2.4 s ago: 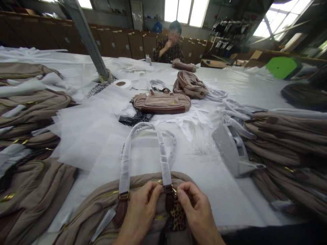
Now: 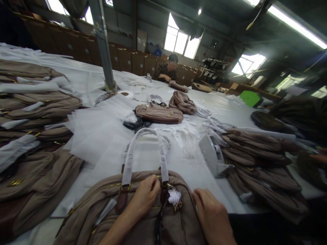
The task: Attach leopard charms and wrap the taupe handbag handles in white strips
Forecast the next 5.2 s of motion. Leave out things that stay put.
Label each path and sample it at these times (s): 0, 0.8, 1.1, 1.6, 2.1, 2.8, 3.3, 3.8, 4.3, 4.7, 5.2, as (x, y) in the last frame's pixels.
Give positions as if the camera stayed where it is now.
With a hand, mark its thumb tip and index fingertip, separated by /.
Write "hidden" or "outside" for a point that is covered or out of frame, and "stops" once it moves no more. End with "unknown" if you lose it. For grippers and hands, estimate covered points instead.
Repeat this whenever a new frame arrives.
taupe handbag with white-wrapped handles: (130, 212) (129, 207) (129, 207) (129, 207) (129, 207) (129, 207) (129, 207) (139, 202) (121, 239) stops
leopard charm with braided tassel: (174, 200) (159, 199) (161, 196) (162, 197) (160, 198) (163, 195) (153, 195) (153, 195) (153, 197) (153, 198) (154, 193)
white foam wrapping sheet: (100, 133) (100, 133) (100, 133) (100, 133) (100, 133) (100, 133) (100, 133) (96, 135) (159, 200) (187, 215) (206, 230)
left hand: (159, 180)/(157, 189) (163, 177)/(160, 178) (164, 181)/(162, 186) (166, 185)/(167, 192) (165, 184)/(164, 191) (166, 185)/(162, 190) (149, 173)/(151, 174) (106, 154)/(104, 154) (147, 188)/(148, 177) (162, 199)/(158, 193) (159, 198)/(164, 189)
right hand: (196, 193)/(193, 196) (172, 179)/(172, 179) (170, 181)/(169, 182) (168, 184)/(167, 188) (167, 187)/(163, 190) (166, 186)/(164, 192) unknown

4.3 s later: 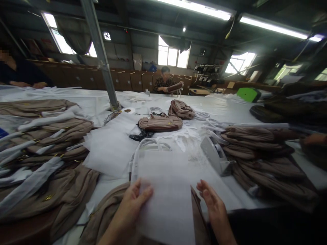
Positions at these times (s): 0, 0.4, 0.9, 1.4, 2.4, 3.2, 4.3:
leopard charm with braided tassel: (160, 196) (160, 197) (161, 193) (169, 206) (171, 213) (171, 206) (173, 204)
white foam wrapping sheet: (165, 196) (192, 210) (212, 223) (189, 222) (178, 224) (163, 226) (166, 218)
left hand: (153, 186)/(153, 179) (168, 197)/(165, 193) (166, 197)/(169, 189) (170, 197)/(172, 199) (173, 209)/(175, 218) (164, 197)/(170, 200) (173, 196)/(174, 193)
right hand: (206, 191)/(200, 183) (201, 196)/(197, 194) (221, 215)/(215, 212) (186, 216)/(185, 212) (171, 202)/(169, 202) (172, 200)/(168, 200) (179, 188)/(177, 186)

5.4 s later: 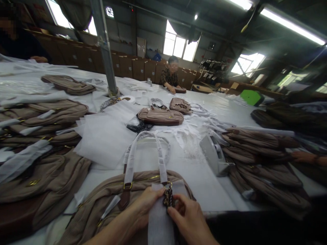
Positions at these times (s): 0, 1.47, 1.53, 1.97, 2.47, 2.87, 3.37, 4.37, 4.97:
leopard charm with braided tassel: (168, 197) hidden hidden (167, 210) (165, 212) (161, 209) (160, 211) hidden hidden
white foam wrapping sheet: (162, 219) (161, 222) (159, 223) (163, 236) (164, 239) (157, 237) (156, 232) (156, 223) (160, 217)
left hand: (172, 190)/(171, 192) (173, 193)/(169, 198) (175, 195)/(170, 196) (172, 194)/(169, 193) (170, 195)/(167, 193) (169, 196)/(166, 194) (169, 198)/(167, 198) (165, 206)/(163, 197) (162, 203)/(160, 198)
right hand: (171, 206)/(170, 198) (176, 221)/(166, 205) (175, 222)/(166, 207) outside/(180, 223) unknown

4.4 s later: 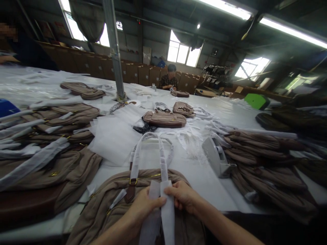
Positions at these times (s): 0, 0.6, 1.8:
left hand: (167, 199)/(166, 192) (165, 197)/(163, 194) (161, 183)/(162, 191)
right hand: (165, 191)/(167, 198) (167, 191)/(167, 196) (164, 183)/(163, 193)

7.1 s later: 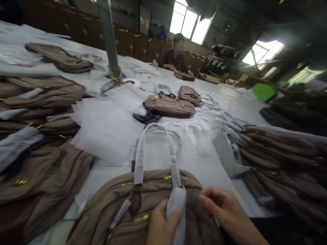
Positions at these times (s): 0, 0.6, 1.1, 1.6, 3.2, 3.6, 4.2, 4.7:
taupe handbag with white-wrapped handles: (146, 212) (146, 212) (146, 212) (146, 212) hidden outside outside outside
white foam wrapping sheet: (177, 214) (177, 216) (177, 216) (177, 218) hidden outside outside outside
right hand: (201, 195)/(202, 205) (184, 199)/(187, 207) (181, 195)/(187, 205) (179, 196)/(189, 206) unknown

